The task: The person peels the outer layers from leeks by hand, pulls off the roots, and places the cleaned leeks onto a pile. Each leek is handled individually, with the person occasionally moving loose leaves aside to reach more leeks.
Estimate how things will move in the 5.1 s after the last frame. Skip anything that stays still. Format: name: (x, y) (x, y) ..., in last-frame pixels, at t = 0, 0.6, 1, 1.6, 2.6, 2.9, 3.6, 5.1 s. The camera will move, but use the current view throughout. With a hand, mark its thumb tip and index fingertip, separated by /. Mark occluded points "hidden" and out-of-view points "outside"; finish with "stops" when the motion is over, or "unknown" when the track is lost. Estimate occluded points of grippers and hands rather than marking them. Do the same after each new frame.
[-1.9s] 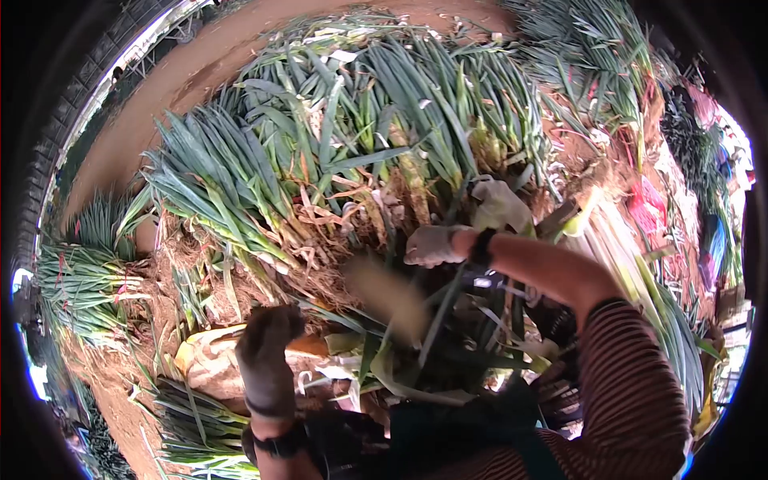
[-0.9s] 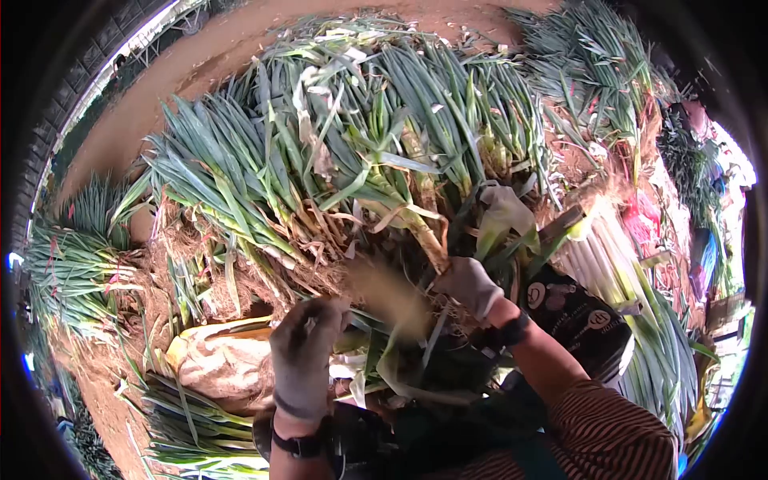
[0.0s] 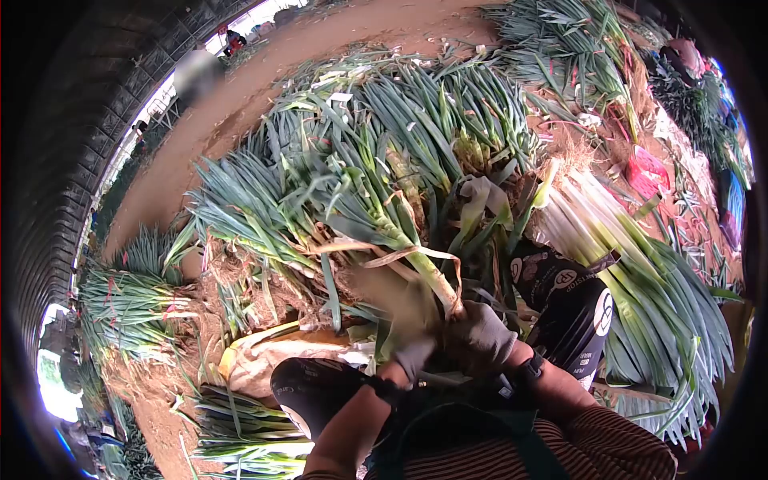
thick leek with green leaves: (386, 230) (370, 250) (387, 263) (364, 258) (324, 301) (324, 310) (280, 312) (329, 264)
left hand: (445, 342)/(448, 336) (366, 246)/(371, 251) (392, 279)/(396, 281) (362, 286)/(374, 284) (435, 299)/(434, 312) (450, 314)/(445, 335) (326, 329)/(340, 309) (389, 306)/(386, 302)
right hand: (453, 341)/(451, 332) (465, 309)/(467, 299) (451, 344)/(455, 334) (440, 338)/(443, 332) (455, 414)/(416, 390) (457, 422)/(424, 402) (431, 370)/(421, 351) (444, 335)/(451, 321)

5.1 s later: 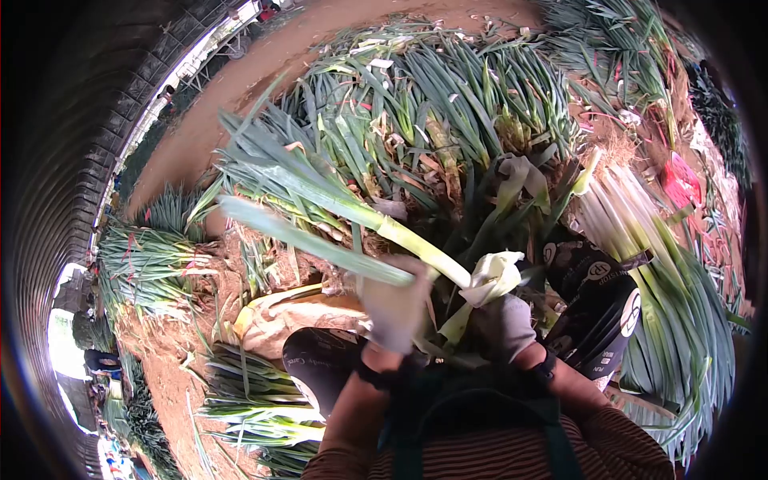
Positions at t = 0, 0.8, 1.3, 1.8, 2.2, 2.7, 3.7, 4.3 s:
thick leek with green leaves: (372, 220) (359, 237) (355, 242) (314, 267) (252, 301) (271, 316) (303, 316) (296, 318)
left hand: (426, 273)/(424, 269) (352, 258)/(372, 247) (359, 266)/(382, 260) (364, 297)/(375, 293) (236, 276)/(250, 270) (254, 294)/(276, 282) (262, 287)/(277, 284) (259, 289)/(274, 282)
right hand: (474, 311)/(482, 298) (472, 368)/(453, 363) (475, 377)/(448, 364) (465, 381)/(442, 368) (449, 368)/(446, 360) (356, 365)/(372, 343) (421, 350)/(401, 298) (519, 385)/(525, 390)

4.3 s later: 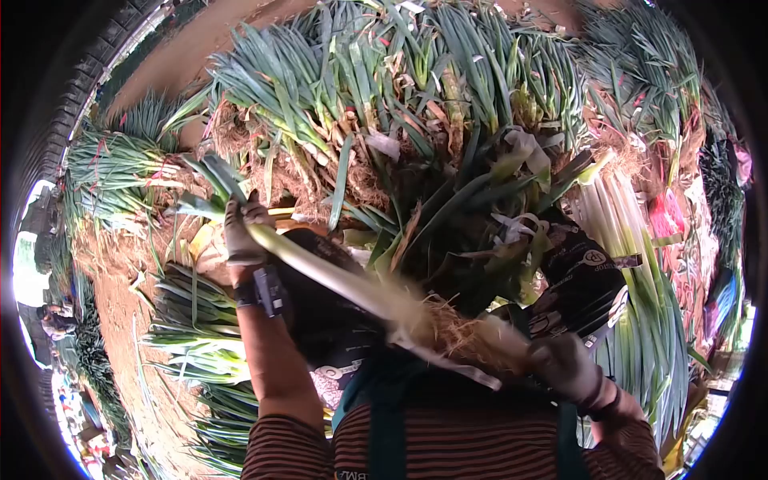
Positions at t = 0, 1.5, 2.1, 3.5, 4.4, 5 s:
thick leek with green leaves: (266, 236) (223, 258) hidden hidden hidden hidden
leek with long green leaves: hidden (297, 129) (312, 136) (345, 130) (363, 122) (411, 112)
left hand: (232, 195)/(251, 190) (252, 240)/(260, 242) (252, 192)/(261, 191) (392, 219)/(398, 228) (373, 149)/(367, 144) (378, 217)/(394, 226)
right hand: (527, 347)/(523, 355) (317, 153)/(328, 148) (340, 183)/(358, 173) (476, 232)/(479, 230) (451, 232)/(463, 214) (468, 232)/(466, 214)

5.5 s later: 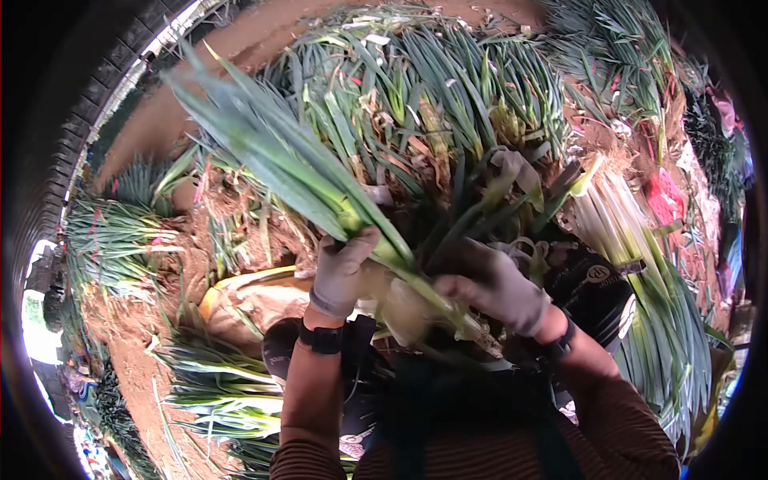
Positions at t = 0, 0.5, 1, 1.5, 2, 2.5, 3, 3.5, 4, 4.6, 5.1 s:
leek with long green leaves: (366, 234) (358, 247) (370, 251) (354, 261) (376, 261) (382, 270) (274, 270) (265, 315) (259, 354) (212, 366) (208, 294)
leek with blue-green leaves: hidden hidden hidden hidden hidden hidden hidden hidden hidden (289, 198) (274, 168)
left hand: (375, 250)/(377, 234) (374, 253)/(381, 254) (374, 245)/(379, 246) (328, 252)/(357, 233) (364, 253)/(380, 243) (366, 255)/(396, 253) (230, 237)/(259, 246) (227, 288)/(244, 290) (209, 314)/(226, 312) (160, 355)/(160, 321) (209, 269)/(233, 270)
right hand: (440, 287)/(437, 263) (395, 293)/(410, 276) (468, 269)/(476, 240) (405, 293)/(397, 288) (419, 297)/(423, 303) (476, 313)/(475, 302) (360, 318)/(367, 341) (459, 384)/(457, 396) (548, 426)/(566, 409) (470, 307)/(481, 288) (311, 218)/(315, 213)

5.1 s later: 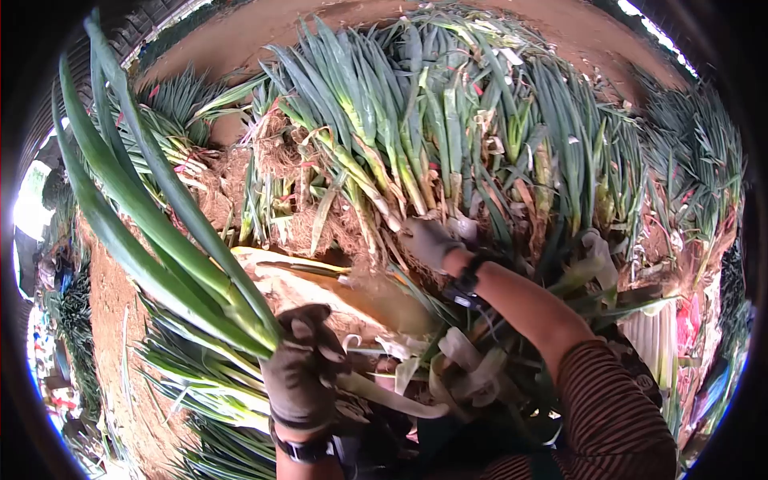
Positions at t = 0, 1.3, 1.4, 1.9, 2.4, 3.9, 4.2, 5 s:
leek with long green leaves: (276, 348) (385, 297) (386, 294) (440, 303) (461, 342) (497, 361) (497, 366) (474, 345)
leek with blue-green leaves: (394, 162) (556, 367) (534, 379) (624, 374) (622, 403) (576, 445) (575, 444) (571, 464)
left hand: (291, 314)/(320, 312) (395, 283)/(403, 254) (393, 280)/(407, 259) (465, 301)/(475, 283) (492, 332)/(498, 312) (535, 361)/(524, 350) (534, 372)/(526, 367) (520, 341)/(521, 320)
right hand: (400, 234)/(404, 228) (552, 425)/(542, 409) (545, 434)/(539, 415) (547, 447)/(529, 444) (545, 451)/(540, 419) (548, 395)/(551, 387) (554, 388)/(558, 382) (536, 466)/(516, 450)

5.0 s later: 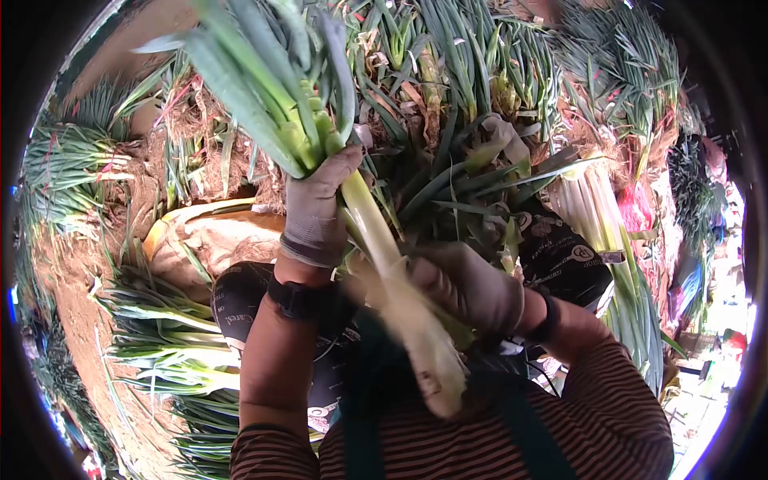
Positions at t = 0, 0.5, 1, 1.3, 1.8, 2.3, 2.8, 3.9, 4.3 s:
leek with long green leaves: (306, 168) (297, 175) (296, 205) (277, 174) (198, 156) (167, 179) (128, 216) (166, 378) (168, 388)
leek with blue-green leaves: (350, 186) (344, 191) (346, 215) (331, 187) (226, 167) (211, 185) (180, 180) (185, 330) (202, 333)
left hand: (351, 155)/(351, 140) (344, 159)/(340, 144) (338, 180)/(345, 170) (310, 143)/(318, 133) (209, 130)/(212, 129) (178, 157)/(183, 159) (128, 168)/(132, 154) (169, 345)/(125, 304) (174, 361)/(123, 326)
right hand: (407, 285)/(398, 288) (426, 308)/(399, 246) (465, 365)/(462, 328) (431, 341)/(387, 271) (327, 249)/(304, 238) (485, 345)/(483, 336) (391, 221)/(406, 162) (333, 291)/(339, 271) (377, 242)/(373, 237)

